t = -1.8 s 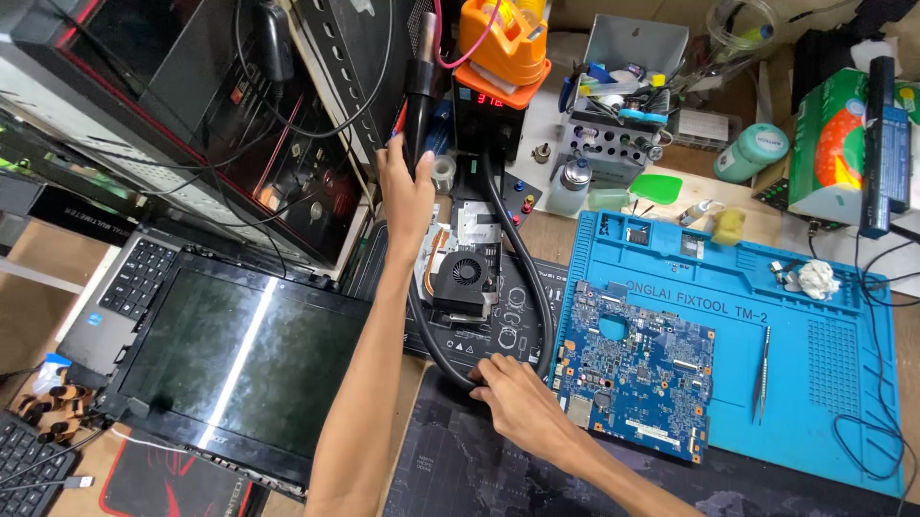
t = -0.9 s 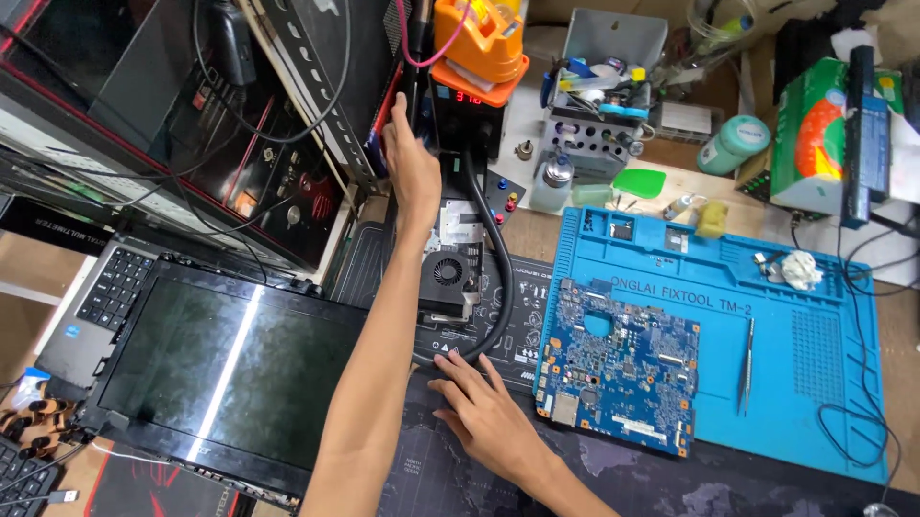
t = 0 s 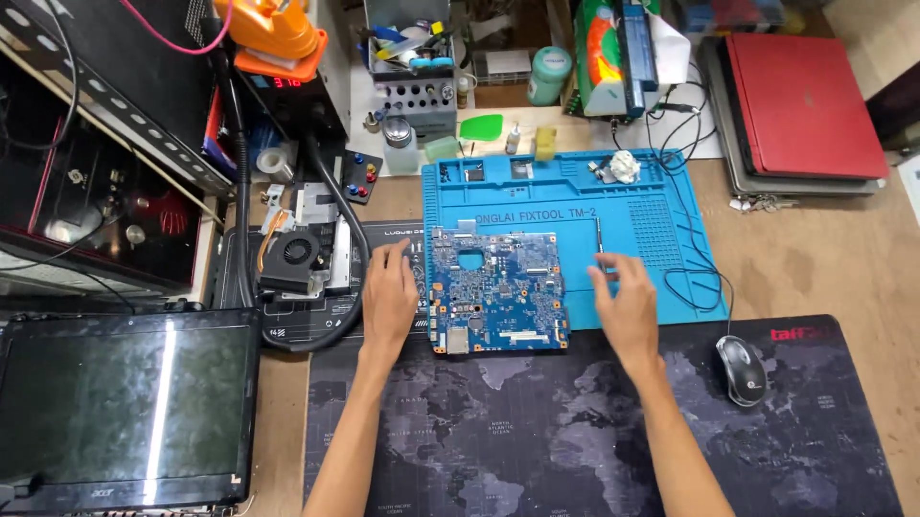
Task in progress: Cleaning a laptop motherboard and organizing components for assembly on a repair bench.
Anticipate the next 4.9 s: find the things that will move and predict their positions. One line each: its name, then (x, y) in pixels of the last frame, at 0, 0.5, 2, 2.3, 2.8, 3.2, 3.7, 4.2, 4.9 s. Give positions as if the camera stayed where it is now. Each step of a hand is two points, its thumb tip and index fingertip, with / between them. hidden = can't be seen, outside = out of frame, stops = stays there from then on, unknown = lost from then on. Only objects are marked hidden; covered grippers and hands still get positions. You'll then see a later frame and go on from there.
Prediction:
metal tweezers: (599, 247) (596, 256) (423, 108) hidden hidden hidden hidden hidden hidden
crumpled white tissue: (622, 167) (622, 167) (622, 167) (622, 167) (622, 167) (622, 167) (622, 167) (626, 167) (530, 257)
left hand: (402, 262)/(410, 244) (406, 256)/(413, 238) (410, 257)/(416, 242) (411, 257)/(417, 241) (413, 260)/(417, 243) (413, 260)/(418, 243) (431, 264)/(426, 243) stops
right hand: (593, 270)/(597, 259) (602, 261)/(588, 248) (424, 106)/(422, 101) (426, 110)/(427, 93) (425, 109)/(427, 112) (428, 113)/(410, 72) (548, 191)/(545, 203) (615, 183)/(614, 171) (534, 262)/(528, 254)

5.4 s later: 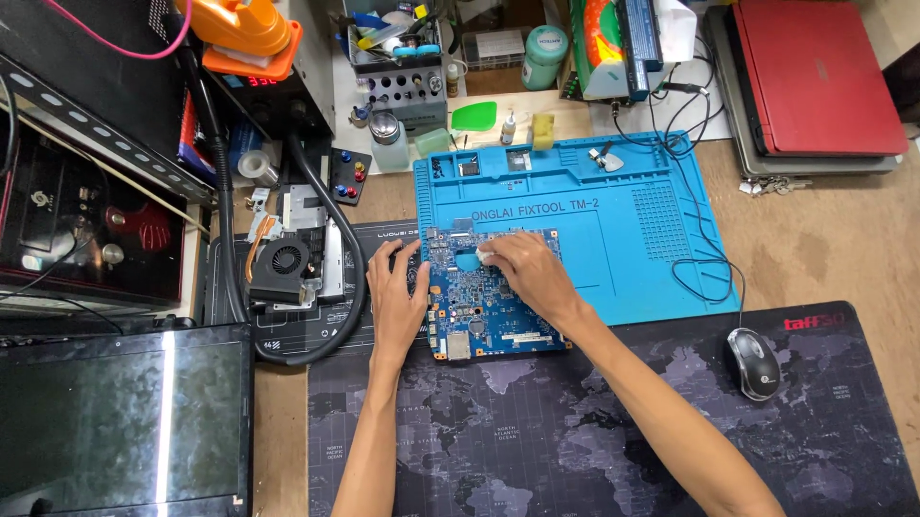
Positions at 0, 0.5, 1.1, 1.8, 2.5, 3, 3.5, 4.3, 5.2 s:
crumpled white tissue: (486, 251) (493, 253) (486, 246) (553, 254) (497, 257) (499, 236) (489, 254) (536, 233) (536, 252)
right hand: (487, 255)/(480, 253) (506, 262)/(502, 261) (493, 251)/(491, 252) (541, 254)/(535, 250) (502, 264)/(494, 261) (501, 241)/(497, 242) (489, 257)/(486, 258) (534, 240)/(531, 237) (538, 252)/(533, 251)

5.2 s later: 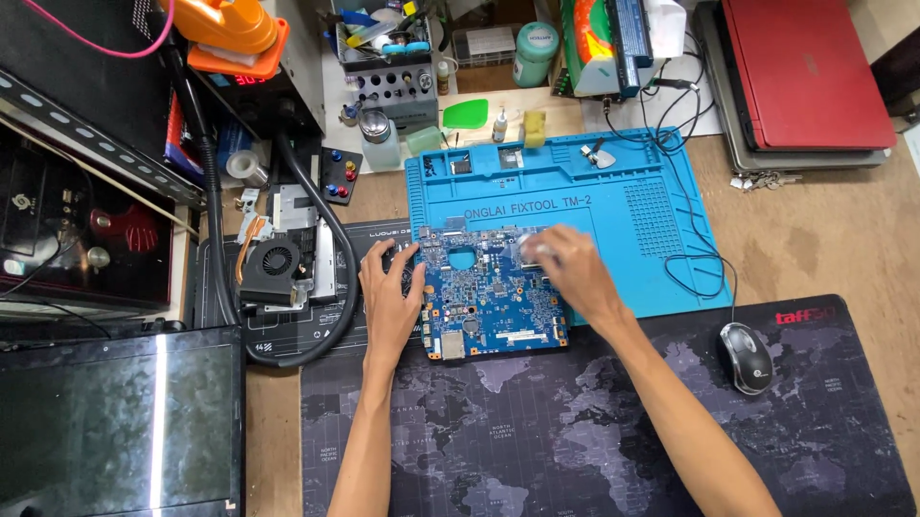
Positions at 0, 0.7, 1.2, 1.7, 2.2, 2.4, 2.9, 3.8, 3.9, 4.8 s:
crumpled white tissue: (529, 251) (510, 242) (493, 252) (486, 252) (485, 254) (485, 244) (486, 248) (551, 260) (550, 261) (548, 282)
blue laptop motherboard: (490, 293) (490, 293) (490, 293) (490, 293) (490, 293) (490, 293) (490, 293) (490, 293) (490, 295) (484, 325)
left hand: (420, 266)/(417, 249) (420, 265)/(417, 248) (419, 267)/(416, 250) (419, 267)/(416, 250) (419, 266)/(416, 249) (418, 266)/(415, 249) (419, 266)/(417, 249) (420, 273)/(419, 257) (417, 279)/(416, 259) (408, 297)/(412, 291)
right hand: (531, 251)/(525, 250) (503, 249)/(503, 245) (497, 260)/(490, 252) (489, 260)/(486, 253) (490, 263)/(484, 257) (487, 252)/(481, 244) (489, 255)/(484, 249) (547, 263)/(545, 253) (546, 264)/(543, 255) (545, 291)/(540, 280)

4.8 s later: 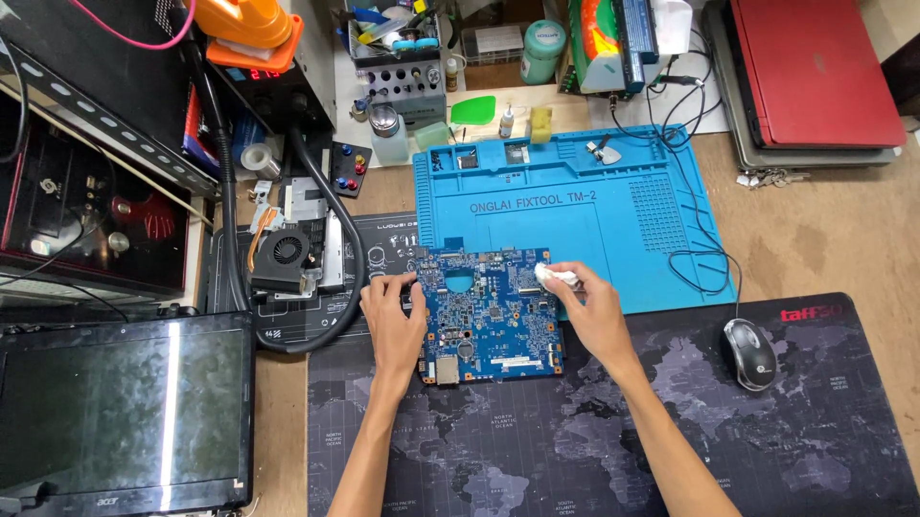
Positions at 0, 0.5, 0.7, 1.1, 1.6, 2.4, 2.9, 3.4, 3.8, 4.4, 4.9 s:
crumpled white tissue: (552, 274) (499, 279) (479, 271) (486, 265) (486, 262) (483, 272) (443, 245) (449, 246) (430, 249) (434, 247) (503, 282)
left hand: (414, 287)/(419, 281) (413, 260)/(416, 247) (418, 263)/(418, 246) (418, 264)/(417, 247) (419, 262)/(418, 249) (419, 264)/(417, 256) (418, 262)/(415, 259) (418, 262)/(415, 267) stops
right hand: (549, 283)/(545, 272) (501, 284)/(499, 278) (481, 276)/(478, 272) (491, 273)/(490, 270) (488, 269)/(486, 264) (487, 278)/(484, 272) (446, 250)/(442, 247) (455, 251)/(451, 250) (434, 252)/(430, 253) (437, 250)/(435, 253) (504, 287)/(501, 284)

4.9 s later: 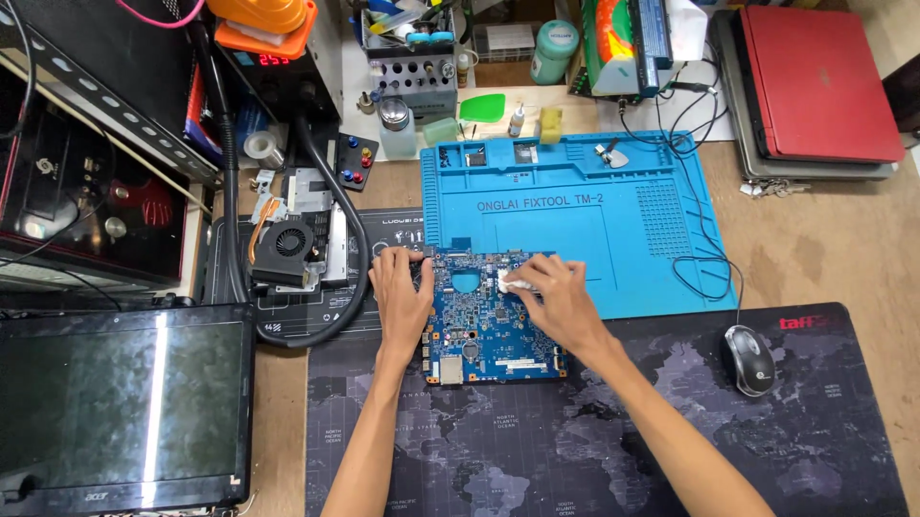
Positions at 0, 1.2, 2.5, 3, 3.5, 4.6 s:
crumpled white tissue: (510, 281) (497, 270) (493, 283) (497, 268) (538, 223) (591, 160)
right hand: (511, 287)/(508, 284) (499, 280)/(497, 276) (498, 290)/(493, 284) (498, 278)/(497, 272) (528, 233)/(531, 221) (556, 301)/(560, 285)

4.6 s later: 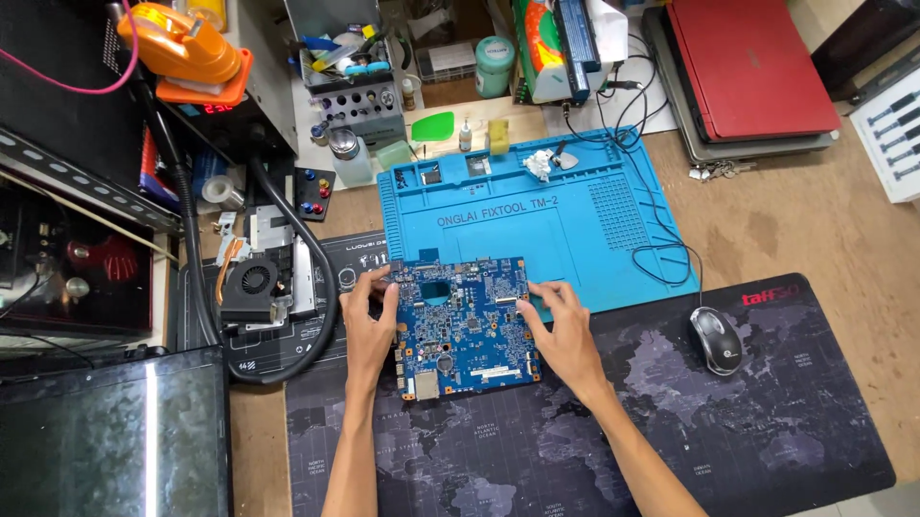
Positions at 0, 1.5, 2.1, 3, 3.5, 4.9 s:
crumpled white tissue: (539, 164) (539, 164) (539, 164) (539, 164) (539, 164) (418, 307)
blue laptop motherboard: (464, 326) (602, 229) (593, 225) stops
left hand: (395, 286)/(395, 272) (413, 291)/(414, 274) (400, 288)/(411, 275) (401, 286)/(410, 274) (402, 285)/(410, 274) (400, 281)/(420, 269)
right hand: (520, 304)/(524, 288) (656, 264)/(662, 257) (622, 272)/(667, 243) (541, 252)/(572, 183) (531, 257)/(556, 187) (400, 313)/(396, 308)

